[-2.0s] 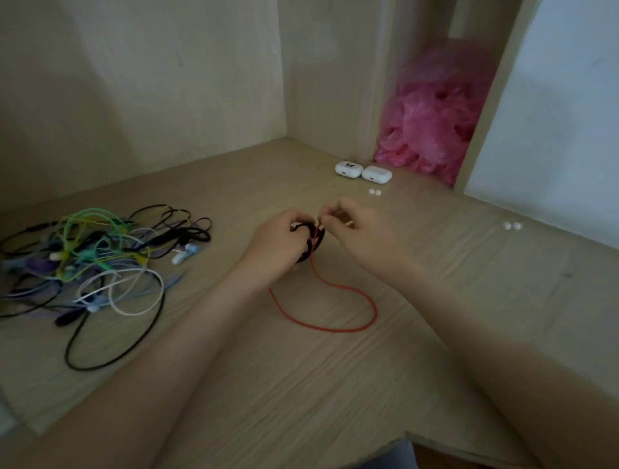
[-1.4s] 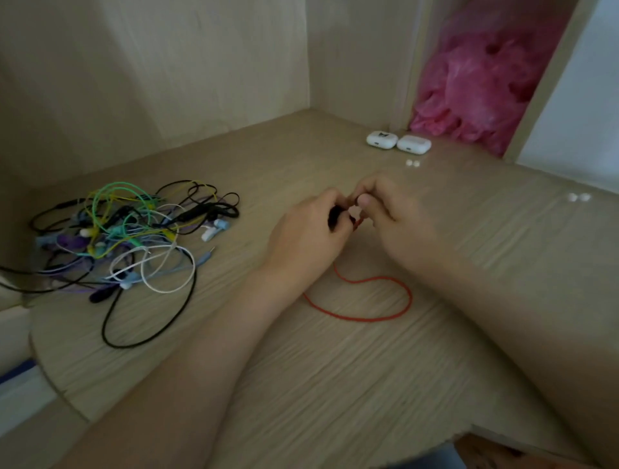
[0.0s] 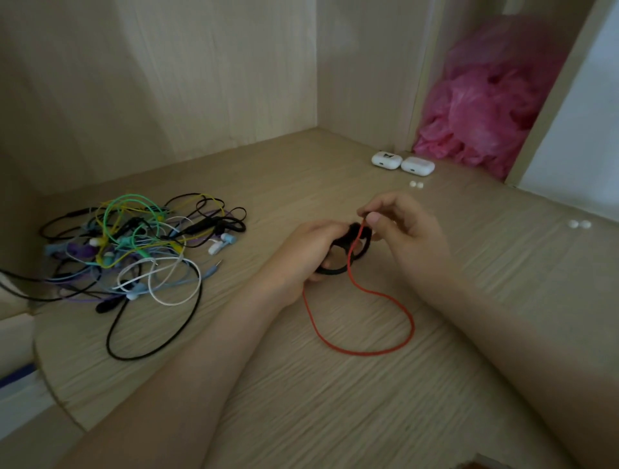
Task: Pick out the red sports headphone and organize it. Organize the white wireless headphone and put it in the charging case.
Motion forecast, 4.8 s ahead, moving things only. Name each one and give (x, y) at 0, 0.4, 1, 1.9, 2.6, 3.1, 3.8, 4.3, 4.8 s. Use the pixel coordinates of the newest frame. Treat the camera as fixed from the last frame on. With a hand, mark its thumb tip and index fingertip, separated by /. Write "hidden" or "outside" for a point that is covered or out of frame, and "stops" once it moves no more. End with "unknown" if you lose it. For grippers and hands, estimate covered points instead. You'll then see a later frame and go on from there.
red and black sports headphone: (349, 263) (344, 263) (346, 266) (346, 270) (347, 272) (347, 271) (321, 213) (196, 183) (197, 211)
left hand: (348, 222)/(360, 234) (352, 220)/(362, 226) (348, 229)/(361, 227) (351, 231)/(360, 243) (348, 235)/(357, 248) (348, 233)/(358, 247) (325, 174)/(327, 173) (178, 146)/(180, 157) (286, 152)/(276, 156)
right hand: (366, 216)/(364, 211) (372, 213)/(370, 209) (361, 235)/(359, 231) (359, 236)/(357, 235) (356, 240)/(359, 241) (359, 240)/(365, 240) (307, 242)/(298, 230) (231, 193)/(237, 196) (299, 159)/(304, 157)

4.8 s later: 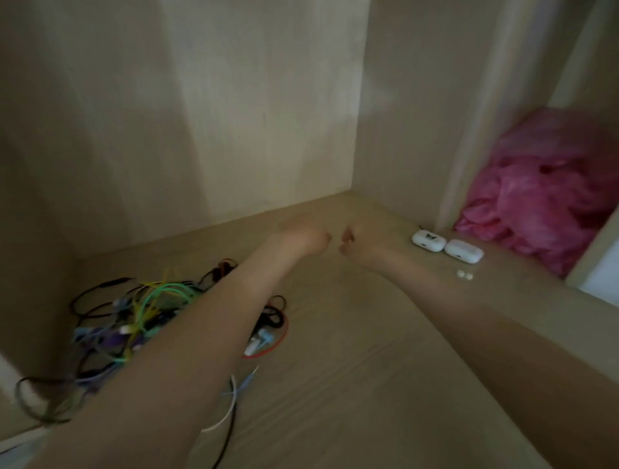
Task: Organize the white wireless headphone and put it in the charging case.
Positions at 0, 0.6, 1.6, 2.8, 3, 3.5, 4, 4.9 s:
plain white charging case: (464, 251) (465, 246) (384, 335) (389, 332) (390, 337) (375, 340) (377, 349) (382, 369)
white wireless earbud: hidden hidden hidden hidden (418, 315) (397, 309) (396, 323) (424, 287)
white wireless earbud: hidden hidden hidden hidden hidden (417, 322) (415, 326) (410, 335)
left hand: (329, 232)/(315, 232) (434, 247)/(440, 243) (379, 316)/(381, 318) (380, 319)/(377, 289) (377, 322)/(377, 294) (370, 328)/(367, 294) (391, 319)/(389, 297) (419, 285)/(430, 288)
right hand: (342, 240)/(345, 235) (464, 248)/(472, 240) (386, 306)/(379, 310) (388, 321)/(394, 303) (409, 311)/(401, 294) (402, 311)/(401, 313) (383, 325)/(381, 311) (474, 275)/(474, 272)

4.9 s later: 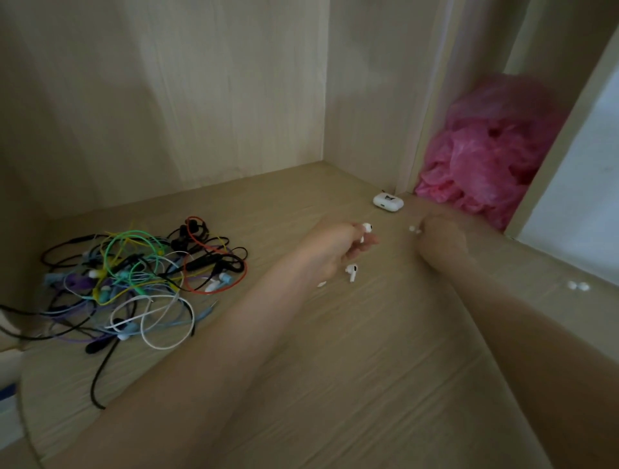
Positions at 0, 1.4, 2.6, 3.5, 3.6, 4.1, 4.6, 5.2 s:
white wireless earbud: (366, 230) (345, 283) (337, 283) (345, 293) (347, 293) (345, 295) (338, 297) (338, 292)
small white silicone ear tip: (419, 230) (351, 280) (343, 286) (354, 292) (355, 292) (353, 294) hidden hidden
left hand: (362, 230)/(369, 230) (346, 276)/(358, 287) (350, 287)/(346, 281) (351, 293)/(360, 292) (351, 295)/(363, 295) (350, 296)/(363, 296) (344, 297)/(355, 302) (339, 289)/(358, 279)
right hand: (422, 228)/(424, 228) (353, 275)/(345, 273) (350, 278)/(341, 280) (357, 279)/(348, 285) (360, 279)/(349, 284) (356, 283)/(347, 288) (348, 290)/(346, 294) (344, 285)/(345, 288)

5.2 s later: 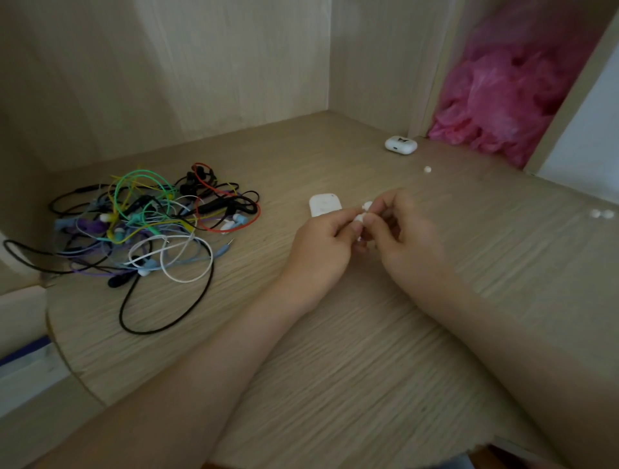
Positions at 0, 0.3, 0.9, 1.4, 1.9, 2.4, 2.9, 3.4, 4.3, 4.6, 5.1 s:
white wireless earbud: (359, 221) (364, 223) (363, 232) (361, 232) (358, 231) hidden hidden hidden hidden hidden (331, 237)
white wireless earbud: (368, 206) (368, 206) (368, 206) (368, 206) (368, 206) (368, 206) (372, 209) (410, 155) (393, 175) (387, 182) (351, 210)
left hand: (359, 220)/(378, 209) (359, 222)/(374, 212) (365, 229)/(376, 230) (365, 229)/(374, 230) (355, 227)/(376, 220) (353, 219)/(367, 219) (362, 218)/(365, 226) (410, 148)/(412, 162) (396, 161)/(398, 167) (385, 181)/(395, 190) (349, 209)/(364, 212)
right hand: (365, 214)/(368, 214) (371, 214)/(369, 214) (372, 220)/(366, 228) (369, 221)/(364, 231) (359, 229)/(366, 223) (399, 214)/(387, 183) (379, 213)/(372, 212) (409, 159)/(407, 160) (410, 166)/(403, 168) (386, 185)/(382, 183) (359, 214)/(353, 219)

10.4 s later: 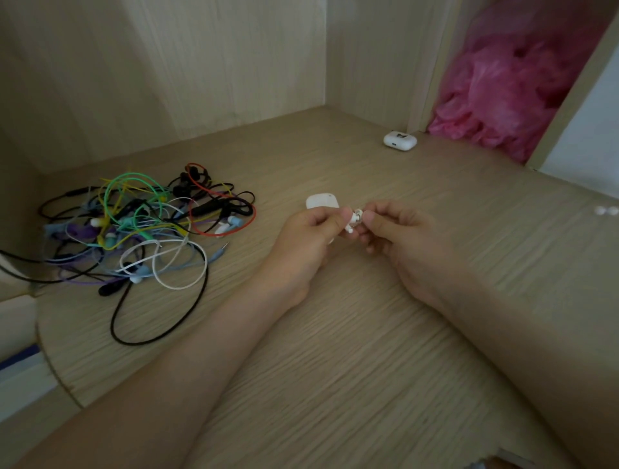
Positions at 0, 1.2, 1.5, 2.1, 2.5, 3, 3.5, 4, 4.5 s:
plain white charging case: (322, 203) (322, 203) (322, 203) (322, 203) (327, 208) (362, 204) (356, 196) (357, 206) (362, 206)
white wireless earbud: hidden hidden hidden hidden hidden (331, 226) (311, 220) (314, 226) (316, 232)
white wireless earbud: (353, 220) (352, 221) (354, 223) (360, 216) (367, 218) (379, 213) (393, 206) (399, 205) (404, 204)
left hand: (348, 207)/(358, 223) (345, 207)/(355, 224) (351, 210)/(355, 212) (341, 198)/(347, 203) (339, 218)/(312, 199) (374, 220)/(350, 174) (339, 187)/(353, 200) (355, 196)/(358, 188) (333, 173)/(347, 206)
right hand: (362, 214)/(356, 216) (352, 215)/(360, 212) (354, 216)/(348, 201) (363, 209)/(364, 207) (364, 211)/(355, 207) (365, 201)/(356, 200) (354, 208)/(357, 183) (360, 201)/(346, 197) (363, 207)/(364, 184)

